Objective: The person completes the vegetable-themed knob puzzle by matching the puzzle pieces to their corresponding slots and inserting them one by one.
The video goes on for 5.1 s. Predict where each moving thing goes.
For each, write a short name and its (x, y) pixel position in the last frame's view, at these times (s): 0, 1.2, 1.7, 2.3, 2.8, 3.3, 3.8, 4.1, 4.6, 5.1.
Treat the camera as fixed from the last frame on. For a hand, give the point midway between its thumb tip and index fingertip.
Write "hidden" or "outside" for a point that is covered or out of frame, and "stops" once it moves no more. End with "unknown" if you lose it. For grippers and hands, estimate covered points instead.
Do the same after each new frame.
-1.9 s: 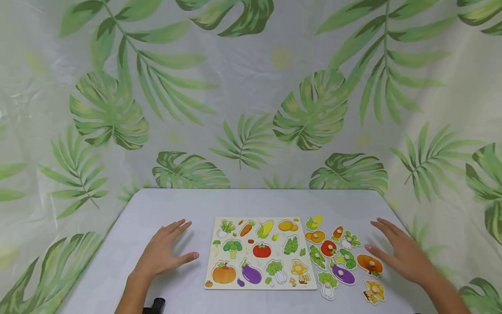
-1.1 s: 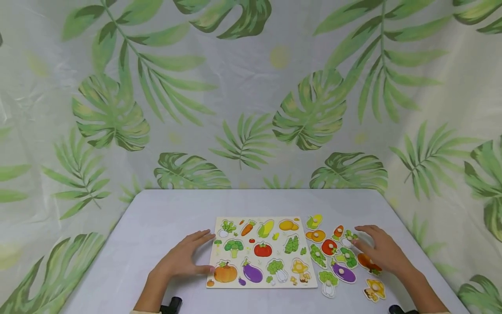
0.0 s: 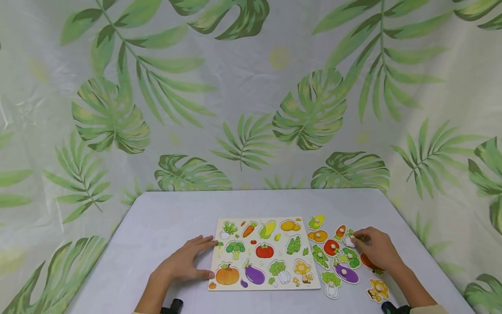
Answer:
white radish puzzle piece: (351, 238) (337, 227) (323, 225) (307, 222) (290, 221) (270, 222) (253, 224) (242, 226) (231, 227) (226, 230)
right hand: (354, 238) (341, 226) (326, 222) (310, 220) (293, 219) (274, 219) (257, 222) (246, 224) (235, 226) (230, 228)

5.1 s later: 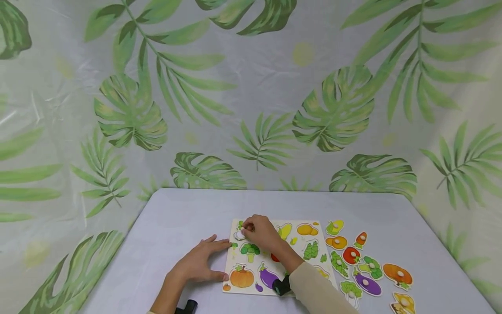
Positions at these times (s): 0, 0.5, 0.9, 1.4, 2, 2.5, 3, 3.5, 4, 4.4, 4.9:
right hand: (245, 229) (245, 230) (244, 230) (246, 229) (249, 229) (263, 228) (282, 226) (301, 224) (322, 225) (341, 228) (356, 233)

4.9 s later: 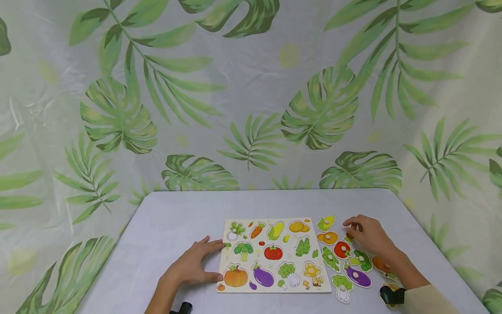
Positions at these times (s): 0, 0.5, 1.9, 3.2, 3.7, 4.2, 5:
orange carrot puzzle piece: (351, 235) (351, 235) (349, 230) (309, 228) (294, 226) (281, 226) (264, 229)
right hand: (346, 228) (351, 232) (350, 230) (312, 226) (296, 225) (283, 225) (266, 228)

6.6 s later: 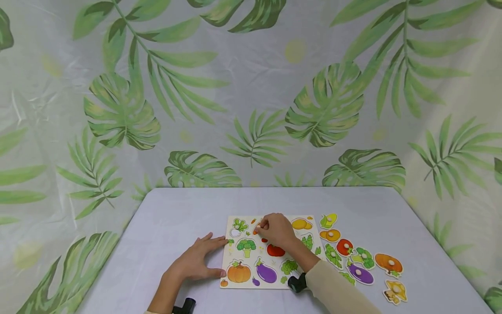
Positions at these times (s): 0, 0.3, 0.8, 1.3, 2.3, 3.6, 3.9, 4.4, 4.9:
right hand: (262, 229) (261, 230) (265, 227) (276, 225) (300, 217) (326, 214) (328, 217) stops

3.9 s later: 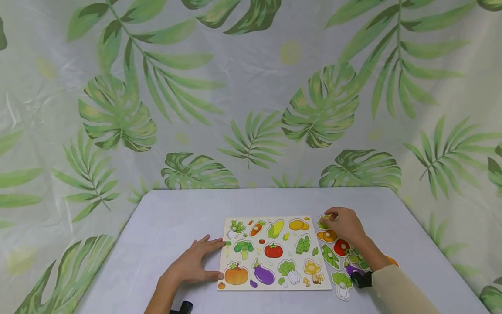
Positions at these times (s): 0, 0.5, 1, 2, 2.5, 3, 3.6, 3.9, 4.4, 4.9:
yellow corn puzzle piece: (325, 221) (326, 222) (325, 221) (324, 220) (319, 221) (309, 221) (298, 221) (291, 221) (284, 222) (278, 224)
right hand: (325, 218) (327, 220) (327, 220) (326, 219) (322, 219) (312, 218) (300, 218) (294, 218) (287, 219) (281, 221)

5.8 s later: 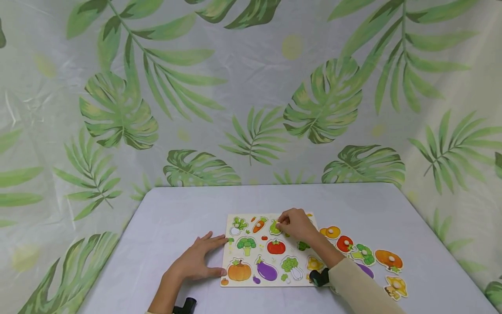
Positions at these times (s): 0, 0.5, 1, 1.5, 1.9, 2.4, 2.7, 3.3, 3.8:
right hand: (280, 224) (281, 224) (280, 225) (281, 223) (288, 222) (299, 219) (307, 219) (322, 219) (328, 226)

